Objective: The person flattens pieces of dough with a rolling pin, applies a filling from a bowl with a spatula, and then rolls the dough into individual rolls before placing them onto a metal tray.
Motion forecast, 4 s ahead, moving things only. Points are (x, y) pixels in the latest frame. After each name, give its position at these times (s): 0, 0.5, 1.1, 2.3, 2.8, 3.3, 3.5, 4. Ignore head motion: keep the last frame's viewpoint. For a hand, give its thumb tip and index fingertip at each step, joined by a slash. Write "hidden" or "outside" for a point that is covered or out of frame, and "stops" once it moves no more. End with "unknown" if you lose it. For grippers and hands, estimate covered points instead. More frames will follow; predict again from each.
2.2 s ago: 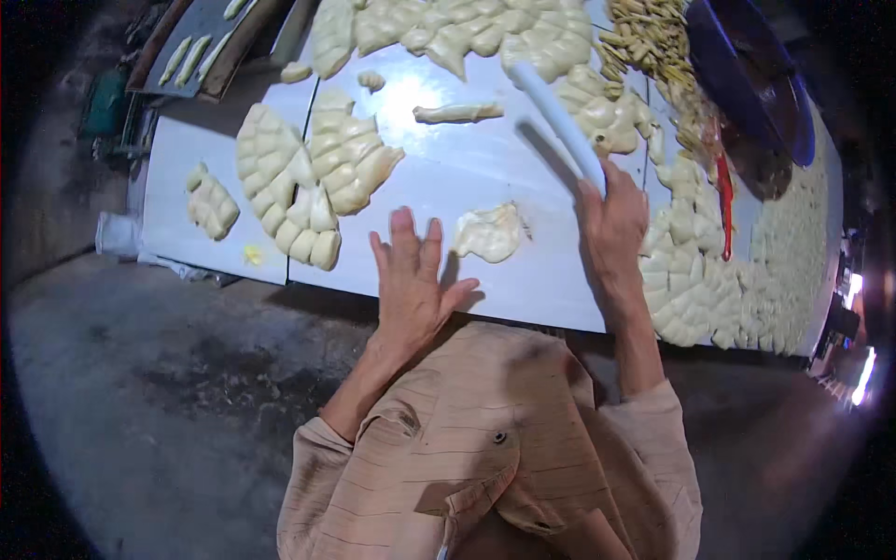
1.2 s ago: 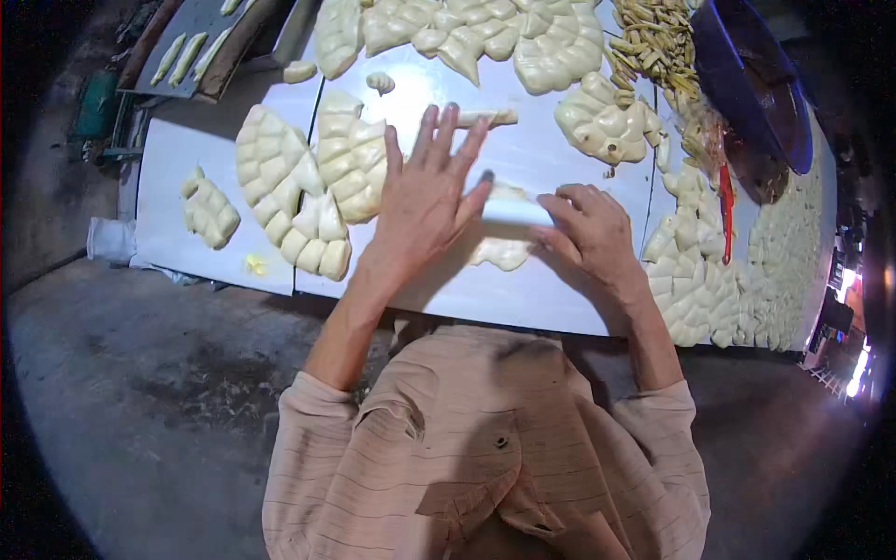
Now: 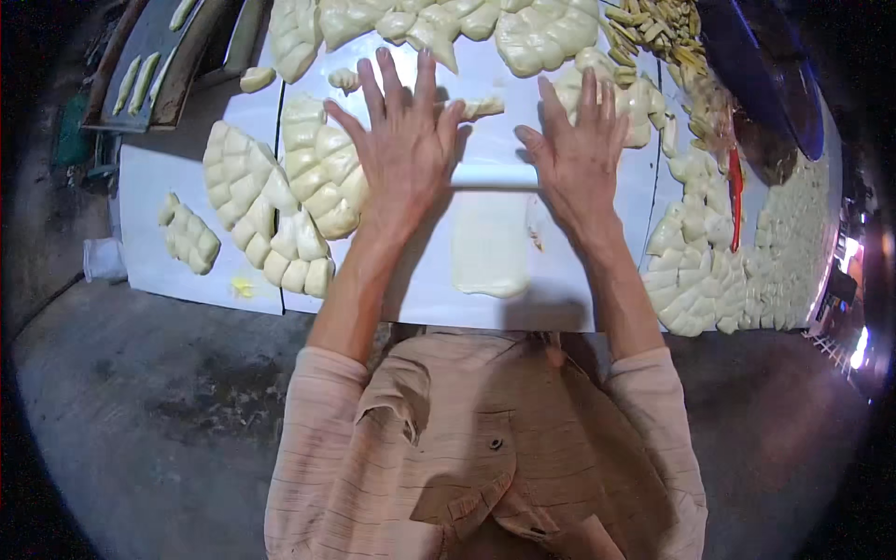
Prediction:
white pipe rolling pin: (493, 176) (565, 157) (588, 170) stops
red spatula: (735, 189) (735, 189) (735, 189) (760, 87) (765, 98) (778, 99) (749, 132) (538, 261)
left hand: (456, 104)/(429, 54) (489, 218)/(486, 167) (497, 225)/(473, 160) (404, 279)/(361, 260) (407, 278)/(361, 260) (411, 283)/(366, 265) (430, 271)/(384, 251) (482, 272)/(403, 248)
right hand: (516, 134)/(537, 83) (580, 194)/(592, 160) (541, 199)/(559, 166) (763, 96)/(762, 84) (766, 101)/(754, 92) (779, 103)/(767, 91) (758, 141)/(740, 123) (568, 257)/(558, 234)

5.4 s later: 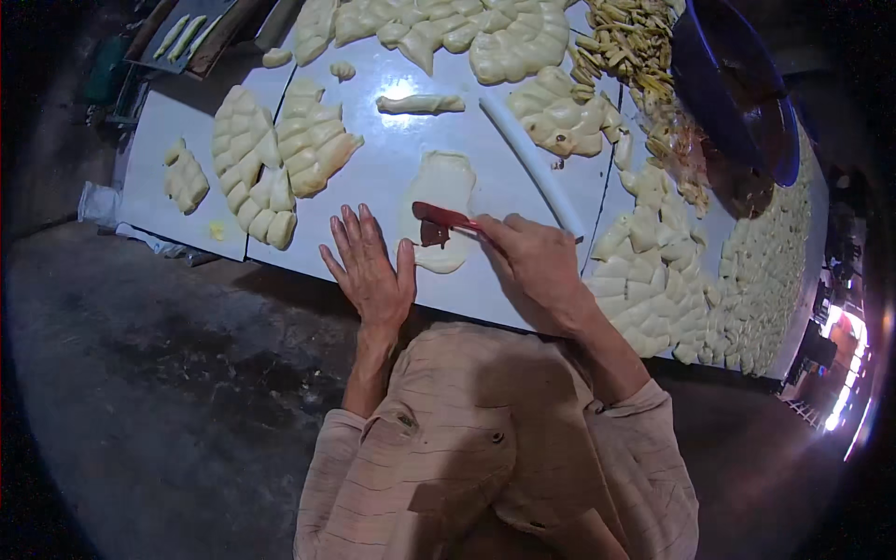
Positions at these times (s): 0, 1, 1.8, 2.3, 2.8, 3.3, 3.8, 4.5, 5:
red spatula: (459, 221) (757, 158) (695, 186) stops
yellow banana slice: hidden hidden hidden hidden (620, 88) (622, 122) (439, 237) (440, 234) hidden
left hand: (406, 240)/(360, 204) (417, 262)/(370, 208) (423, 277)/(377, 220) (429, 280)/(381, 224) (425, 274)/(385, 224) (437, 271)/(400, 218) (417, 274)/(412, 249) (417, 263)/(416, 245) (405, 224)/(412, 206)
right hand: (493, 242)/(486, 226) (757, 182)/(760, 170) (655, 118)/(659, 105) (587, 75)/(592, 68) (614, 92)/(615, 79) (618, 124)/(625, 119) (452, 245)/(451, 231) (451, 273)/(454, 256) (464, 242)/(463, 225)

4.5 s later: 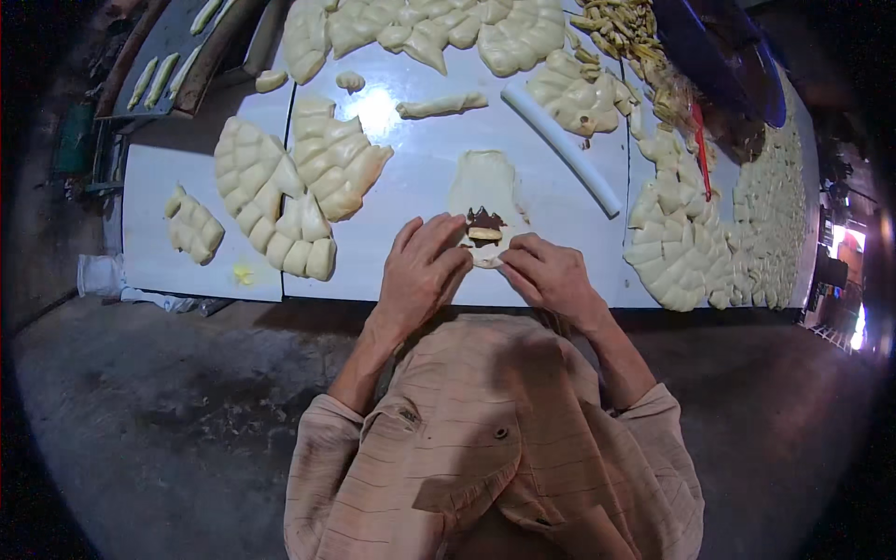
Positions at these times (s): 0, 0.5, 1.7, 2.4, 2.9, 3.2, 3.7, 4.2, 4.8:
pale dough piece: (486, 211) (484, 209) (486, 200) (485, 187) (489, 187) (484, 179) (481, 169) (481, 161) (478, 153)
left hand: (467, 266)/(464, 249) (448, 231)/(452, 210) (461, 228)/(471, 207) (464, 223)/(462, 177) (474, 236)/(472, 166) (462, 207)/(467, 184) (455, 188)/(459, 165) (460, 180)/(467, 154) (457, 163)/(457, 147)
right hand: (504, 270)/(502, 253) (510, 236)/(505, 221) (506, 236)/(506, 208) (503, 221)/(510, 183) (502, 219)/(508, 162) (508, 203)/(511, 182) (504, 192)/(496, 164) (504, 190)/(498, 157) (502, 160)/(498, 144)

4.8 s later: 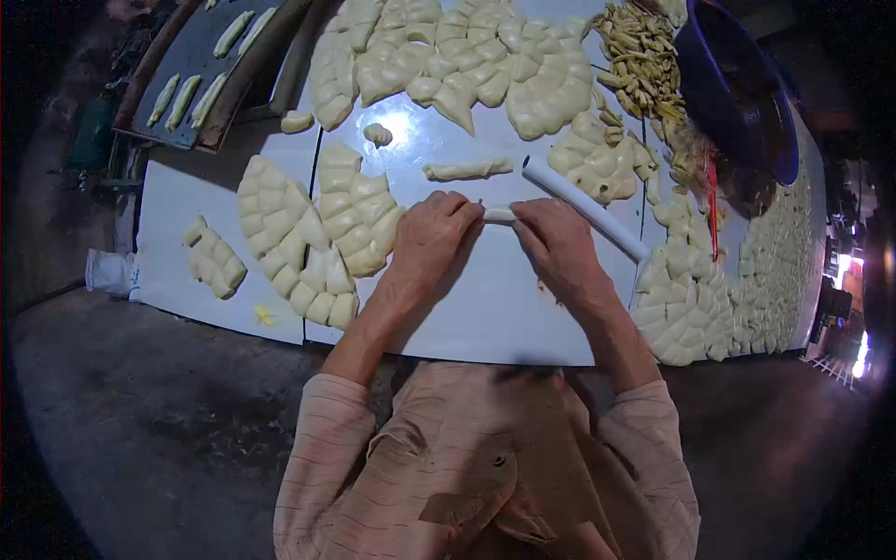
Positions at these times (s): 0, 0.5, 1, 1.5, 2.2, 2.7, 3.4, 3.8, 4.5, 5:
pale dough piece: (498, 216) (473, 181) (481, 183) (472, 184) (196, 89) (168, 80) (155, 92) hidden hidden hidden
slim dough roll: (468, 169) (468, 169) (479, 170) (467, 172) (189, 84) (163, 80) (151, 91) hidden hidden hidden
left hand: (478, 224)/(478, 209) (448, 195)/(448, 180) (461, 196)/(461, 158) (438, 179)/(431, 173) (171, 113)/(170, 104) (159, 106)/(151, 99) (143, 106)/(129, 95) (130, 268)/(122, 260) (224, 357)/(213, 341) (305, 274)/(291, 243)
right hand: (521, 224)/(518, 207) (503, 192)/(493, 168) (501, 188)/(495, 155) (502, 181)/(497, 162) (233, 52)/(224, 48) (188, 48)/(175, 44) (194, 41)/(187, 33) (228, 188)/(221, 176) (506, 313)/(532, 273) (566, 277)/(588, 253)

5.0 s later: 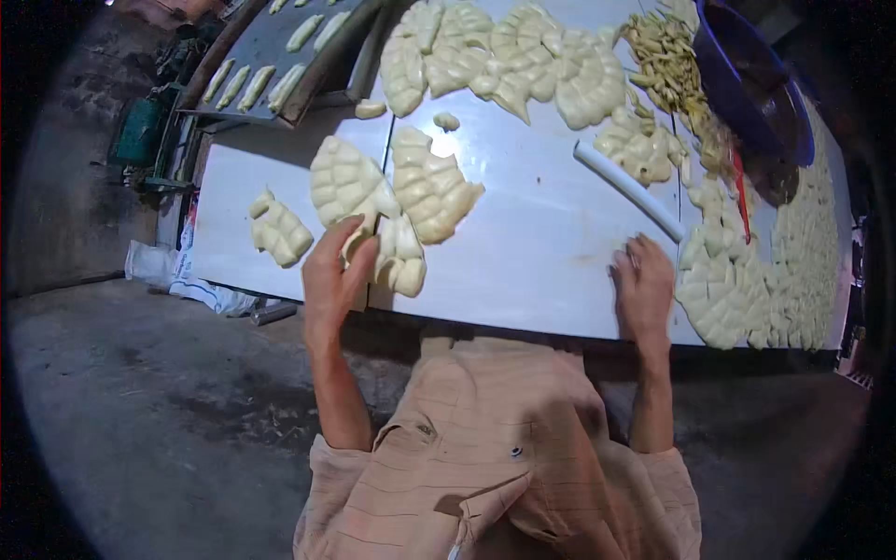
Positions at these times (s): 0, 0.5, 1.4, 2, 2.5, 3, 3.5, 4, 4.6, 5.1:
white pipe rolling pin: (630, 189) (630, 189) (630, 189) (630, 189) (630, 189) (630, 189) (630, 189) (624, 183) (544, 229) (540, 196)
pale dough piece: (410, 141) (402, 144) (425, 143) (426, 143) (431, 127) (525, 216) (536, 227) (534, 233) (536, 235) (533, 221)
left hand: (371, 239)/(358, 212) (404, 161)/(381, 147) (417, 150)/(407, 119) (430, 153)/(423, 132) (437, 158)/(443, 149) (425, 156)/(408, 118) (535, 281)/(531, 226) (544, 299)/(533, 241) (518, 230)/(498, 188) (518, 173)/(508, 126)
right hand: (614, 254)/(631, 233) (399, 144)/(409, 131) (428, 147)/(422, 131) (448, 146)/(445, 135) (429, 142)/(433, 135) (535, 208)/(532, 197) (519, 277)/(537, 222) (645, 213)/(657, 194) (581, 228)/(581, 192) (560, 225)/(563, 192)

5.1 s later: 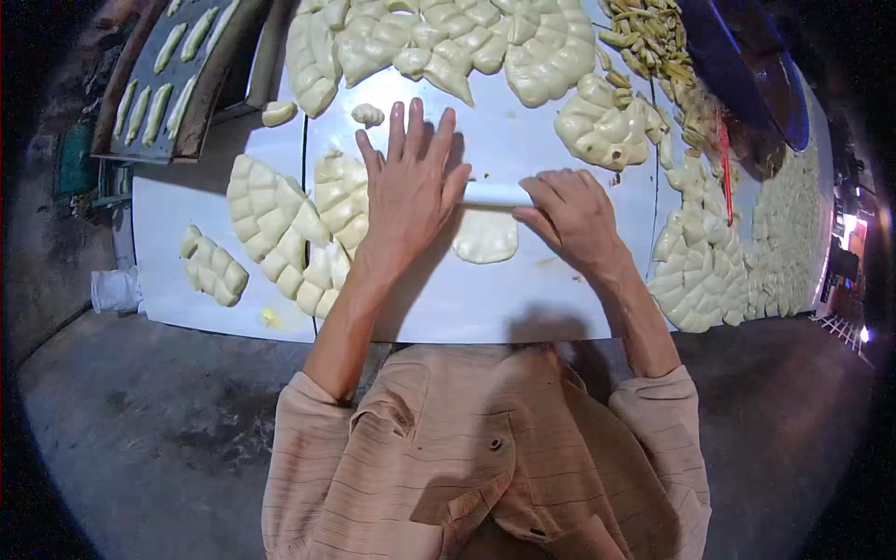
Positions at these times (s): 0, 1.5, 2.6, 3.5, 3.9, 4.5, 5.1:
white pipe rolling pin: (493, 195) (469, 168) (536, 145) hidden hidden hidden hidden
pale dough piece: (486, 228) (479, 238) (473, 245) stops
pale dough piece: (336, 168) (336, 168) (335, 163) (392, 131) (358, 165) (396, 137) (381, 127)
left hand: (464, 165)/(449, 110) (446, 83)/(431, 47) (342, 179)/(304, 166) (339, 177)/(336, 170) (345, 173)/(342, 161) (328, 179)/(330, 173) (386, 149)/(389, 140)
right hand: (518, 221)/(521, 182) (489, 140)/(488, 88) (354, 164)/(339, 143) (403, 98)/(396, 101) (374, 164)/(374, 137) (386, 128)/(388, 109) (376, 141)/(383, 130)

